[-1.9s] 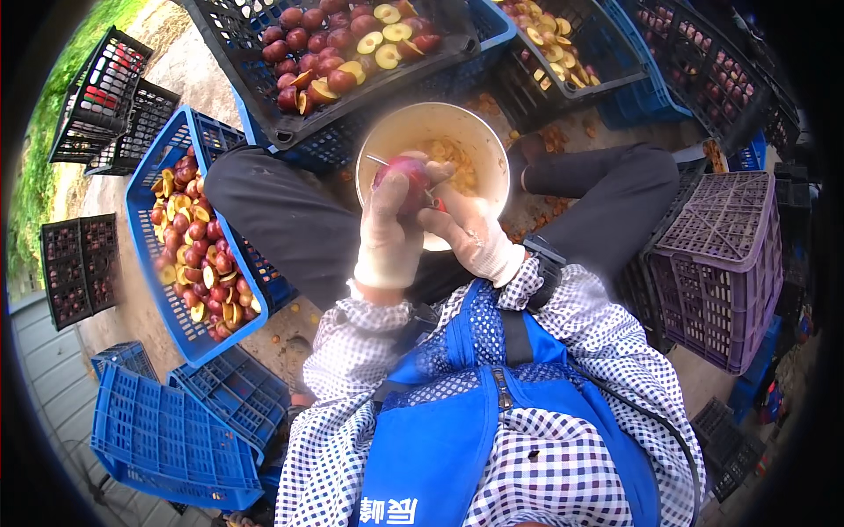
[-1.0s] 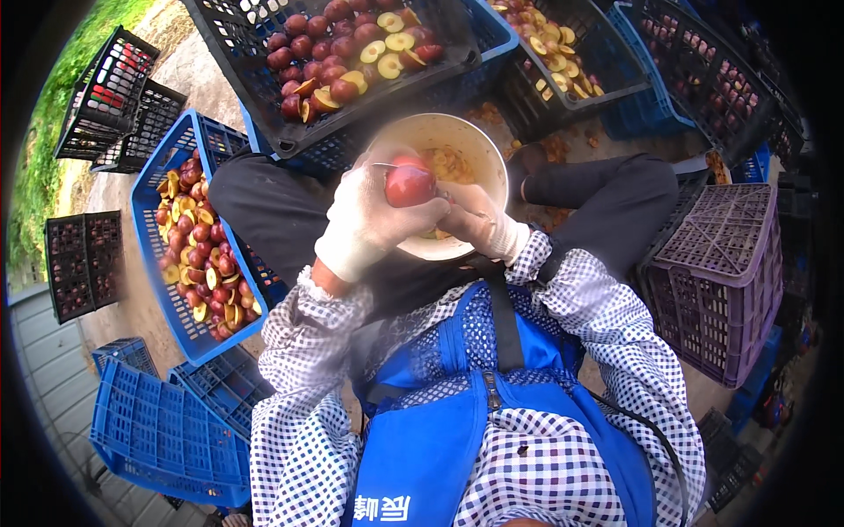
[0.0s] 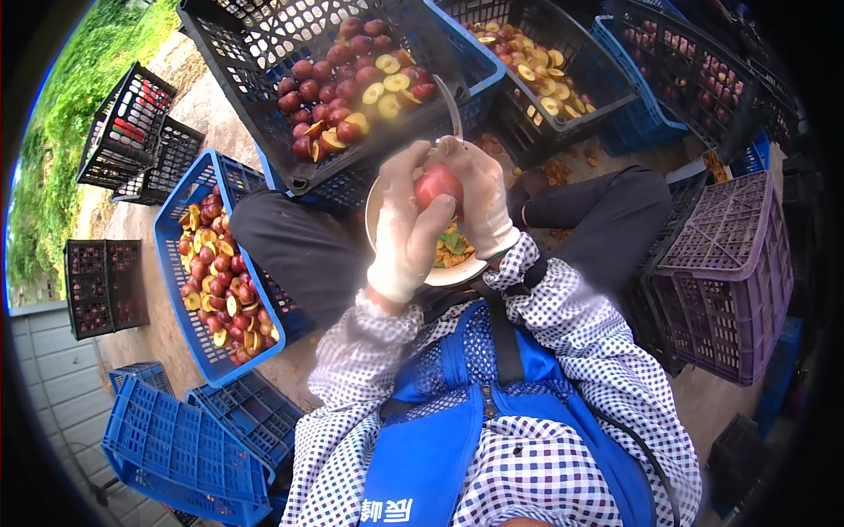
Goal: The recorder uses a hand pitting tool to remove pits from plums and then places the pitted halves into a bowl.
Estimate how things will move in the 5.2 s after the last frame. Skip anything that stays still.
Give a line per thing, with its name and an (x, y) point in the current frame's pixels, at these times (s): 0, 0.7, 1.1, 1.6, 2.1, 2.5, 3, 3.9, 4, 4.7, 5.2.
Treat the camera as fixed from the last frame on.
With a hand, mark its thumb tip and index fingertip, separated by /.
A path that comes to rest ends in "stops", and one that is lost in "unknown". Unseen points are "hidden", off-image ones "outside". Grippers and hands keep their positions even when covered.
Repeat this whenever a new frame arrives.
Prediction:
curved knife with red handle: (455, 125) (393, 188) (460, 152) (510, 136) (529, 158) (515, 166) (530, 139) (426, 208) (427, 210) (407, 216) (410, 220)
red plum: (438, 188) (414, 204) (437, 224) (214, 290) (385, 102) (414, 98) stops
red plum: hidden hidden hidden hidden (285, 77) (281, 94) (335, 83) (414, 220) (415, 222) (371, 212) (380, 220)
left hand: (445, 204)/(433, 155) (374, 192)/(404, 181) (412, 192)/(453, 213) (224, 289)/(210, 288) (392, 81)/(380, 77) (301, 114)/(281, 100) (300, 88)/(340, 78) (389, 193)/(423, 194) (391, 196)/(426, 202) (334, 200)/(387, 177) (376, 204)/(406, 186)
right hand: (452, 144)/(432, 157) (400, 189)/(408, 182) (430, 167)/(429, 168) (486, 131)/(486, 144) (513, 152)/(511, 168) (501, 165)/(498, 179) (533, 139)/(500, 143) (427, 230)/(447, 221) (423, 233)/(445, 224) (413, 241)/(430, 241) (410, 248)/(416, 237)

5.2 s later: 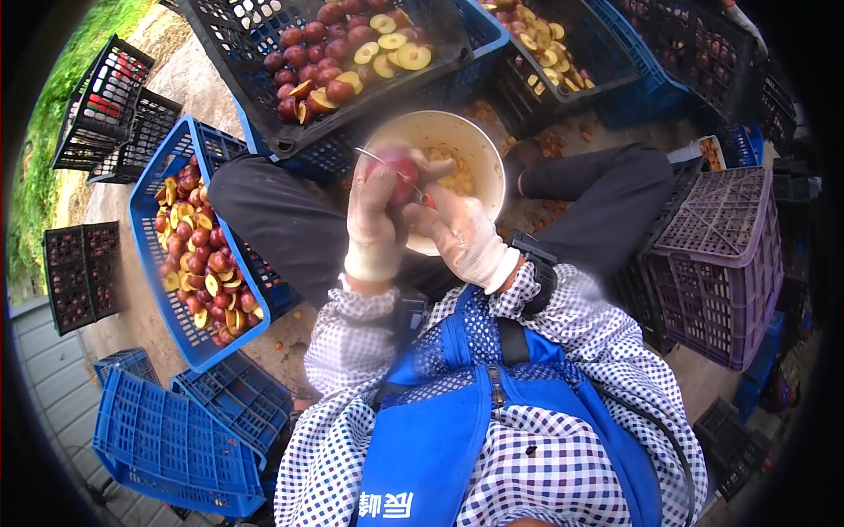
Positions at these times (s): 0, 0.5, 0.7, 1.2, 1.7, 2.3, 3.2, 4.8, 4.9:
curved knife with red handle: (410, 183) (385, 163) (410, 161) (432, 177) (454, 189) (439, 109) (492, 104) (499, 131) (503, 129)
red plum: (394, 177) (408, 177) (425, 176) (408, 170) (379, 168) (454, 156) (462, 172) (288, 103) (260, 120)
left hand: (377, 164)/(408, 146) (430, 189)/(428, 158) (448, 190)/(435, 159) (442, 201)/(423, 159) (397, 198)/(383, 165) (435, 153)/(419, 114) (411, 159)/(453, 159) (279, 76)/(280, 76) (249, 93)/(252, 93)
right hand: (409, 213)/(415, 203) (433, 205)/(419, 203) (446, 203)/(419, 195) (444, 206)/(408, 196) (473, 214)/(480, 219) (421, 134)/(413, 134) (473, 107)/(460, 115) (486, 132)/(477, 143) (489, 131)/(479, 143)

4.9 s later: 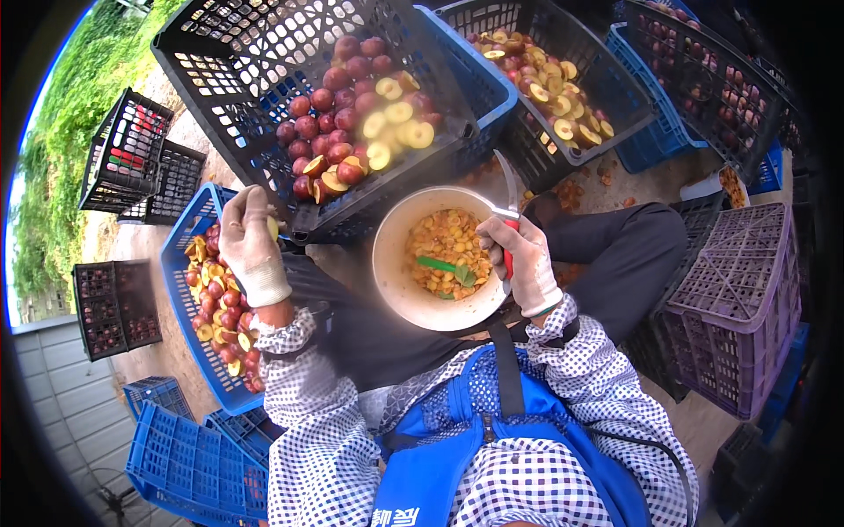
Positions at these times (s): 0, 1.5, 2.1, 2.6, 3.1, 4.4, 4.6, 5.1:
curved knife with red handle: (508, 213) (508, 212) (479, 226) (531, 216) (481, 245) (417, 280) (418, 274) (413, 274)
red plum: (270, 227) (375, 155) stops
red plum: (299, 107) (299, 107) (306, 94) (430, 198) (447, 297) (387, 283) (386, 284) (385, 302)
left hand: (257, 191)/(262, 186) (374, 149)/(368, 139) (320, 97)/(311, 99) (385, 173)/(424, 159) (417, 260)/(450, 244) (356, 256)/(397, 231) (360, 258)/(400, 233) (370, 273)/(417, 249)
right hand: (493, 219)/(484, 227) (494, 218)/(487, 227) (465, 232)/(463, 240) (535, 225)/(493, 226) (477, 267)/(483, 265) (426, 307)/(435, 294) (420, 305)/(432, 290) (413, 306)/(418, 292)

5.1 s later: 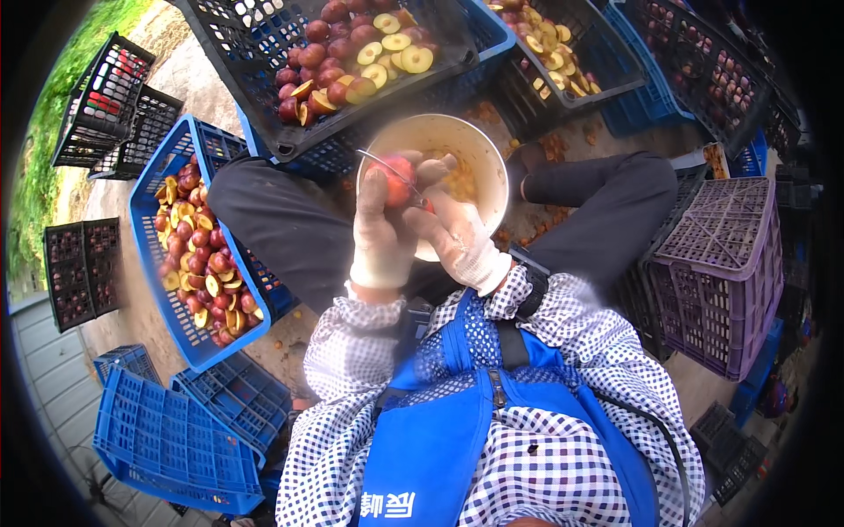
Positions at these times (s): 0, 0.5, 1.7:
curved knife with red handle: (409, 186) (397, 165) (442, 195)
red plum: (393, 180) (409, 182) (414, 177)
left hand: (368, 170)/(417, 155) (431, 181)/(434, 161) (439, 207)/(419, 169)
right hand: (407, 219)/(412, 208) (422, 219)/(413, 196) (443, 219)/(434, 219)

